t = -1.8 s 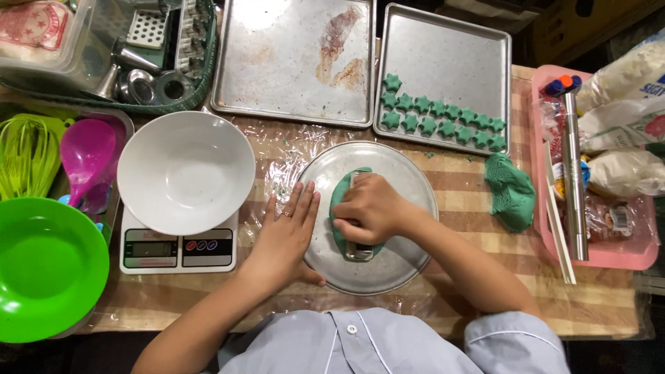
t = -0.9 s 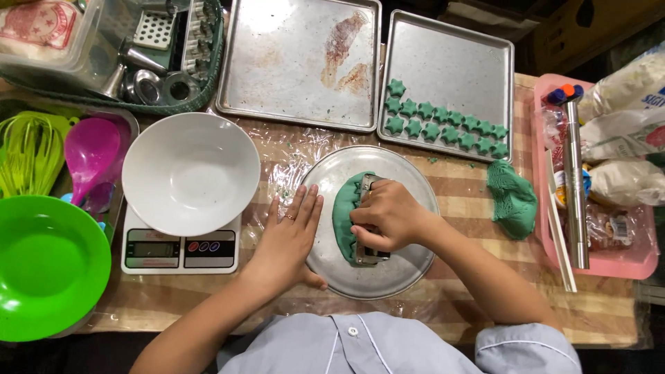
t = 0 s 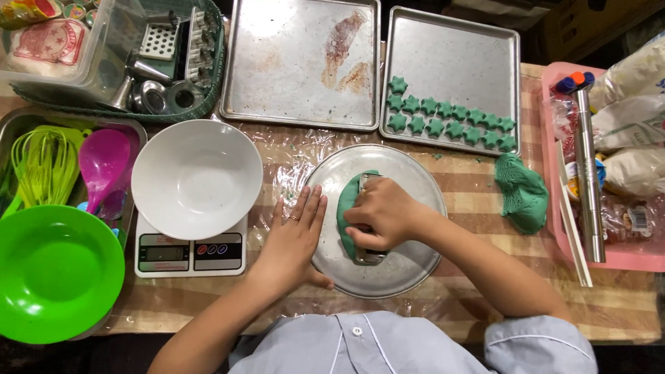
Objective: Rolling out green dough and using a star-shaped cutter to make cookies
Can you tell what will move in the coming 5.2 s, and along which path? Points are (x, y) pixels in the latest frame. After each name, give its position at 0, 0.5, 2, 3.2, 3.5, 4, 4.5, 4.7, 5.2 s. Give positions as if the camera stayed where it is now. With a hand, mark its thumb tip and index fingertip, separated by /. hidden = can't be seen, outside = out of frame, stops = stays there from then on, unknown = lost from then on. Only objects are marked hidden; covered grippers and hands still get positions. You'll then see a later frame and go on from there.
metal multi-star cookie cutter: (368, 221) (369, 221) (370, 222) (369, 244) stops
left hand: (328, 290)/(324, 201) (329, 291)/(325, 200) (328, 291)/(324, 201) (345, 208)/(360, 171) (344, 196)/(352, 167) (351, 196)/(351, 183) (359, 193)/(344, 185) (352, 196)/(341, 192) (344, 206)/(338, 199)
right hand: (346, 234)/(364, 227) (347, 233)/(367, 227) (352, 232)/(370, 226) (339, 221)/(319, 186) (339, 220)/(321, 187) (341, 223)/(321, 190) (340, 223)/(321, 194) stops

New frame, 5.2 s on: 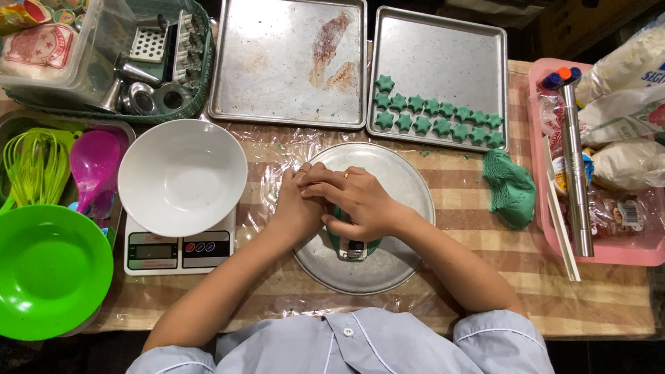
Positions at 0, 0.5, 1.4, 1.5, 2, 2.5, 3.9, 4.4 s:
left hand: (332, 203)/(326, 197) (328, 202)/(323, 196) (332, 206)/(324, 201) (331, 206)/(323, 203) (330, 208)/(328, 202) (330, 210)/(329, 206) (330, 214)/(328, 207) (328, 225)/(325, 214)

